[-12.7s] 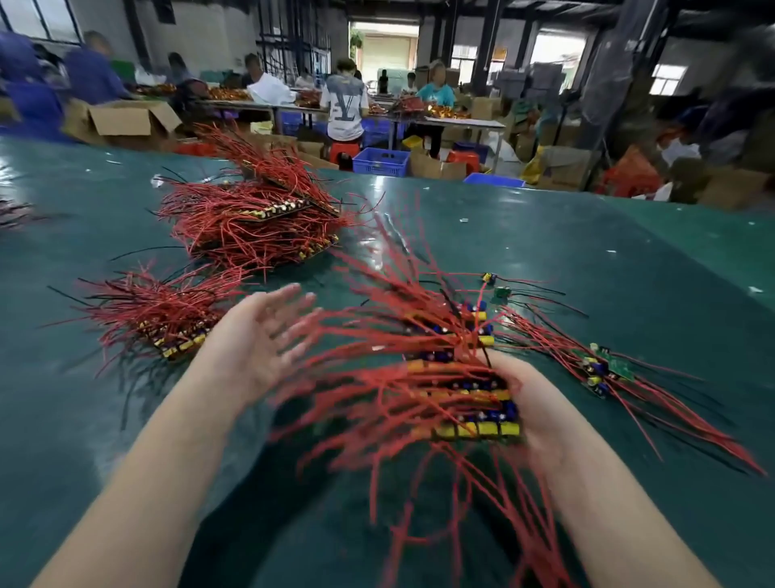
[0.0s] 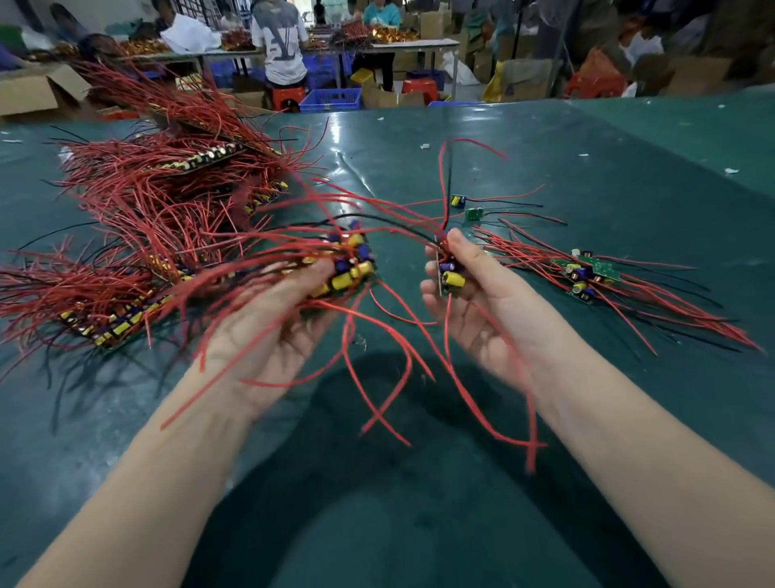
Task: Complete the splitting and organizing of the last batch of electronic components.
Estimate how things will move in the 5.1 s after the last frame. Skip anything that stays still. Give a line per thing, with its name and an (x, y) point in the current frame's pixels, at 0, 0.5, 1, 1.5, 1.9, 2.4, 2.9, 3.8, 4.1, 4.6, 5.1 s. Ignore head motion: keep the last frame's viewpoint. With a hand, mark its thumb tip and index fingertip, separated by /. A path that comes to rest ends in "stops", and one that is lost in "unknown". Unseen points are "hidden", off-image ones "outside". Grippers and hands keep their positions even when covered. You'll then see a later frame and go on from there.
small yellow-and-green circuit board with wires: (447, 251) (466, 238) (449, 260) (401, 280) (395, 286) (411, 271) (393, 304) (390, 272) (382, 279) (378, 277) (384, 271)
small yellow-and-green circuit board with wires: (451, 278) (452, 254) (425, 252) (363, 278) (366, 283) (326, 266) (306, 314) (303, 309) (303, 312) (331, 331) (336, 331)
right hand: (444, 236)/(425, 256) (464, 234)/(455, 243) (438, 258)/(438, 252) (400, 295)/(399, 280) (405, 295)/(385, 287) (420, 272)/(407, 273) (393, 297)/(384, 287) (390, 286)/(389, 256) (386, 290)/(377, 268) (397, 283)/(385, 262) (412, 270)/(405, 264)

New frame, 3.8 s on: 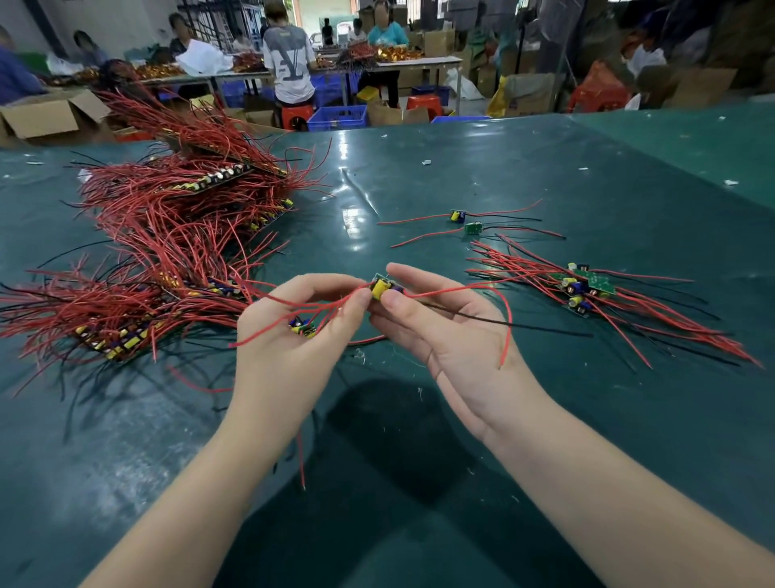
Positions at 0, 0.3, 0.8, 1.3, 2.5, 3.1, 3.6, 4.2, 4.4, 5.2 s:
small yellow-and-green circuit board with wires: (384, 289) (376, 296) (372, 294) (378, 288) (401, 284) (391, 287) (381, 295) (382, 303) stops
small yellow-and-green circuit board with wires: (302, 325) (302, 327) (328, 346) (332, 346) (361, 372) (352, 388) stops
left hand: (365, 295)/(368, 288) (357, 286)/(365, 285) (346, 284)/(365, 278) (344, 277)/(357, 278) (292, 253)/(353, 257) (330, 290)/(366, 274) (330, 276)/(346, 263) (324, 281)/(325, 266) (310, 272)/(320, 259) (287, 263)/(284, 246)
right hand: (384, 303)/(383, 274) (379, 307)/(370, 285) (389, 301)/(378, 280) (405, 287)/(398, 281) (410, 292)/(404, 281) (400, 296)/(394, 282) (394, 306)/(380, 289) (393, 311)/(383, 298) (393, 312)/(382, 300) (394, 315)/(382, 305)

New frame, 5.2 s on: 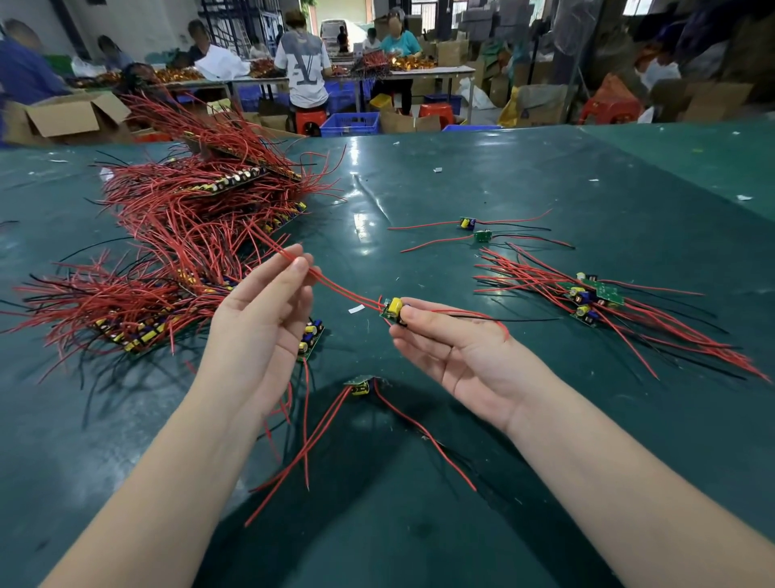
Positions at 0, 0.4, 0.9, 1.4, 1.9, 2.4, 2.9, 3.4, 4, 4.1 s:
left hand: (302, 263)/(301, 247) (288, 253)/(297, 252) (295, 271)/(292, 262) (279, 265)/(289, 269) (279, 266)/(287, 272) (284, 268)/(288, 273) (291, 262)/(306, 260) (321, 285)/(331, 274) (338, 289)/(342, 281) (335, 286)/(338, 283)
right hand: (404, 317)/(393, 307) (408, 316)/(396, 305) (410, 322)/(397, 312) (409, 327)/(400, 313) (413, 317)/(398, 304) (410, 321)/(395, 310) (417, 311)/(407, 300) (417, 313)/(407, 304) (403, 322)/(391, 313) (400, 326)/(385, 316)

